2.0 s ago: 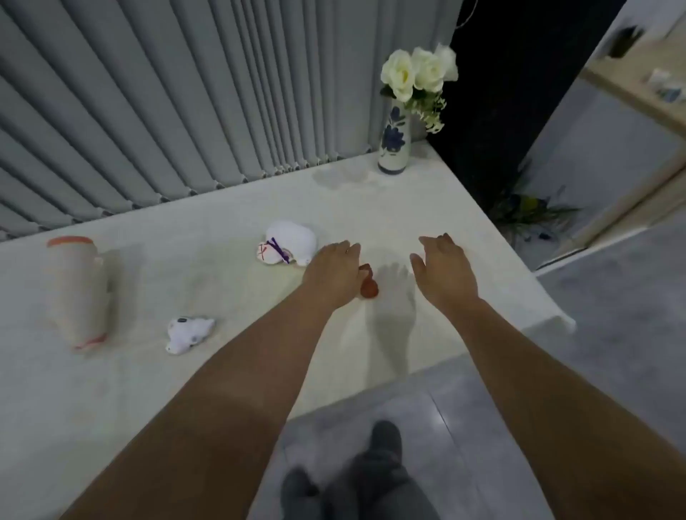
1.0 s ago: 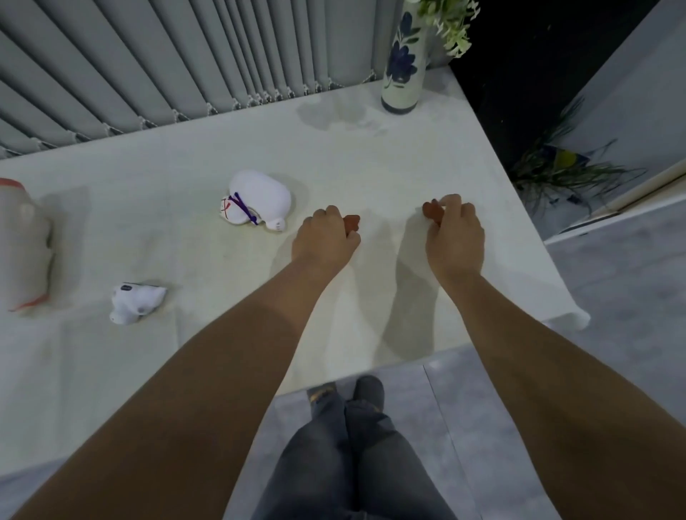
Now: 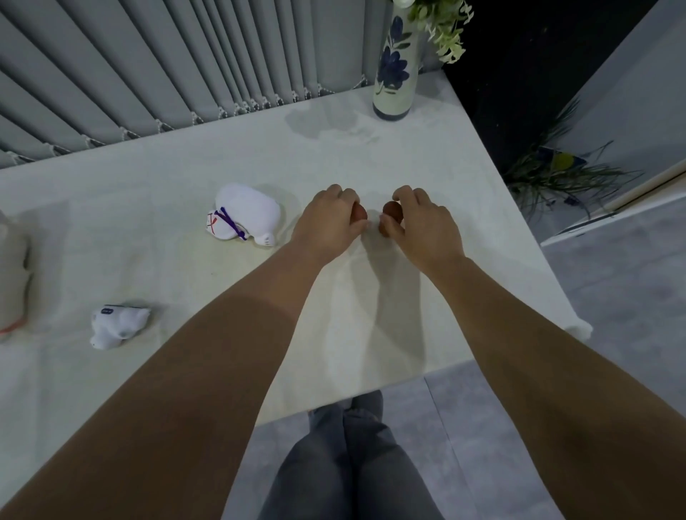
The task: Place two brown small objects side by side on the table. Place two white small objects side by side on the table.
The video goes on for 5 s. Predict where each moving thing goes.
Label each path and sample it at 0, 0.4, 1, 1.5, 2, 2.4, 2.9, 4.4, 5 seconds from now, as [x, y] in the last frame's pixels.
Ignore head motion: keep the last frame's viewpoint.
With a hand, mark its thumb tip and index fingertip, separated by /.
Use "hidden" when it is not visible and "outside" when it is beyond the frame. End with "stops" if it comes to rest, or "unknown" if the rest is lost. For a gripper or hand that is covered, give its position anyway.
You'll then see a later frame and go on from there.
small brown gourd-shaped figurine: [358, 213] [356, 211] [379, 203] [380, 200] [378, 199] [376, 200] hidden [387, 200] [387, 200]
small brown gourd-shaped figurine: [391, 215] [405, 205] [412, 202] [406, 196] [406, 196] [406, 196] [384, 201] stops
small white spotted animal figurine: [118, 325] [118, 325] [118, 325] [118, 325] [118, 325] [118, 325] [118, 325] [148, 255] [184, 235]
white animal figurine with purple cord: [244, 213] [244, 213] [244, 213] [244, 213] [244, 213] [244, 213] [244, 213] [243, 196] [236, 210]
left hand: [366, 222]/[353, 208] [361, 221]/[357, 199] [385, 210]/[378, 191] [383, 204]/[378, 190] [382, 204]/[376, 186] [382, 205]/[372, 179] [308, 230]/[299, 210] [145, 228]/[158, 244] [192, 241]/[183, 230]
right hand: [387, 214]/[401, 205] [398, 209]/[415, 203] [416, 207]/[416, 185] [407, 198]/[413, 184] [404, 201]/[411, 184] [405, 200]/[413, 182] [367, 194]/[376, 170] [265, 223]/[257, 186] [234, 220]/[250, 202]

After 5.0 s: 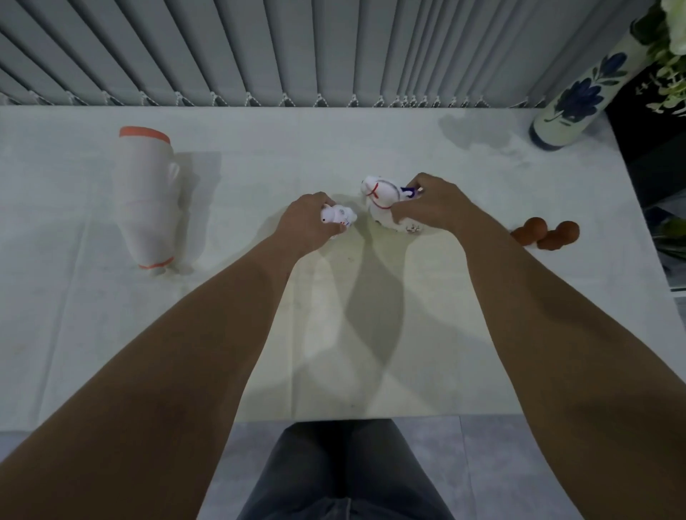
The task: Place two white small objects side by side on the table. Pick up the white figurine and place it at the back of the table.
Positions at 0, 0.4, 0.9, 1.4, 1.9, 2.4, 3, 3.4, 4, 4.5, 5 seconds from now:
small white spotted animal figurine: [339, 217] [342, 221] [380, 217] [404, 214] [407, 215] [409, 215] [408, 216] [407, 216] [401, 216] stops
white animal figurine with purple cord: [390, 204] [395, 215] [434, 219] [454, 219] [454, 215] [455, 214] [453, 214] [453, 213] [491, 216] stops
left hand: [345, 224]/[333, 210] [345, 229]/[331, 211] [378, 219]/[374, 201] [404, 220]/[399, 195] [397, 219]/[399, 198] [401, 217]/[398, 199] [400, 219]/[396, 204] [400, 223]/[394, 196] [370, 221]/[352, 193] [162, 205]/[156, 186] [134, 247]/[121, 178]
right hand: [394, 215]/[406, 199] [404, 229]/[402, 205] [444, 238]/[451, 210] [481, 230]/[477, 203] [479, 231]/[476, 200] [459, 228]/[469, 202] [458, 228]/[467, 202] [461, 229]/[467, 203] [426, 212]/[447, 172] [254, 221]/[256, 193] [184, 239]/[170, 185]

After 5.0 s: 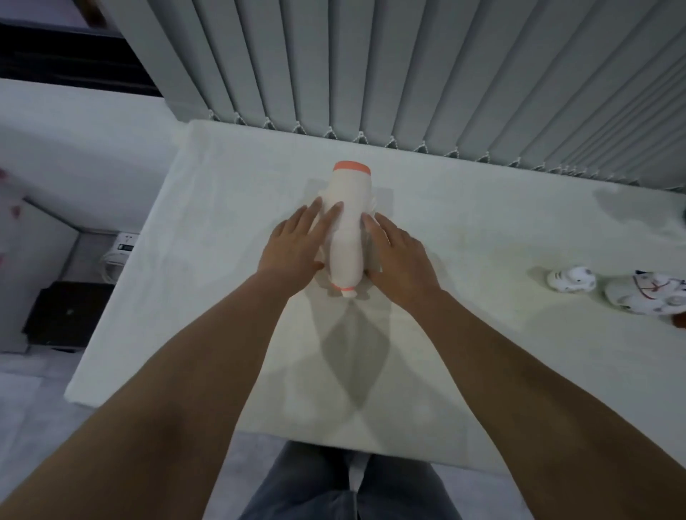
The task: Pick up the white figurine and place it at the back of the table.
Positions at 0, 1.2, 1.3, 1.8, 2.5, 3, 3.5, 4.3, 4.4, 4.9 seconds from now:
tall white kimono doll figurine: [347, 226] [358, 193] [361, 190] [362, 198] [474, 209] [574, 230] [578, 232] [574, 224] [574, 223] [623, 194]
left hand: [320, 265]/[333, 205] [363, 168]/[360, 164] [368, 164]/[359, 165] [356, 219]/[343, 196] [461, 234]/[451, 201] [562, 255]/[542, 219] [561, 257]/[545, 215] [550, 254]/[528, 218] [552, 257]/[529, 220] [597, 227]/[572, 200]
right hand: [370, 267]/[370, 217] [368, 185]/[374, 162] [374, 180]/[379, 161] [367, 235]/[382, 193] [467, 242]/[488, 207] [561, 262]/[580, 231] [565, 265]/[583, 230] [546, 264]/[564, 244] [542, 264]/[563, 244] [580, 232]/[602, 220]

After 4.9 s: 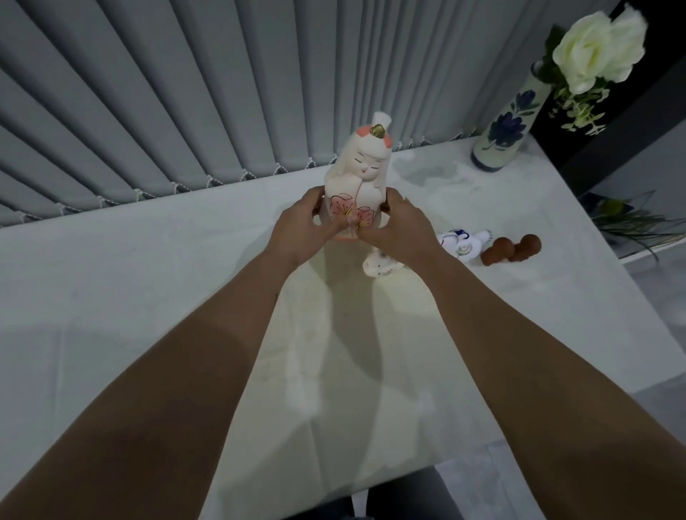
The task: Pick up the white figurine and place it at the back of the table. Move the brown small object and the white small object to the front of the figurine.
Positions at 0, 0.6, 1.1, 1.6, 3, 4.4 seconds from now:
small brown gourd-shaped figurine: [497, 251] [497, 251] [497, 251] [497, 251] [501, 230] [494, 188]
small brown gourd-shaped figurine: [525, 248] [525, 248] [525, 248] [525, 248] [530, 232] [514, 188]
tall white kimono doll figurine: [357, 182] [449, 115] [444, 103] stops
left hand: [356, 218]/[337, 196] [455, 138]/[430, 129] [446, 129]/[423, 125] [450, 126]/[420, 121] [513, 233]/[505, 214] [500, 195]/[496, 177]
right hand: [350, 226]/[373, 203] [445, 155]/[456, 135] [440, 138]/[450, 127] [443, 135]/[454, 127] [531, 235]/[526, 219] [514, 194]/[517, 183]

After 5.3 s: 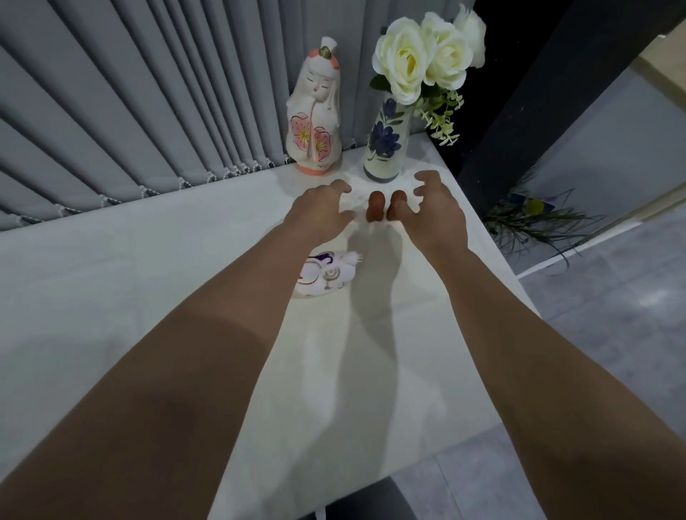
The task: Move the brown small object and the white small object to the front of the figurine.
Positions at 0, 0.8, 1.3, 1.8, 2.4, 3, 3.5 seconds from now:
small white spotted animal figurine: hidden [248, 297] [248, 262] [264, 188] [266, 182] [272, 176] [272, 175]
white animal figurine with purple cord: [325, 272] [315, 271] [315, 269] [318, 189] stops
left hand: [353, 210]/[346, 186] [254, 302]/[253, 277] [243, 262]/[248, 248] [261, 193]/[269, 180] [260, 184]/[267, 169] [270, 179]/[278, 158] [268, 173]/[275, 159]
right hand: [402, 196]/[419, 176] [320, 290]/[321, 254] [313, 288]/[323, 262] [310, 208]/[323, 175] [326, 207]/[325, 172] stops

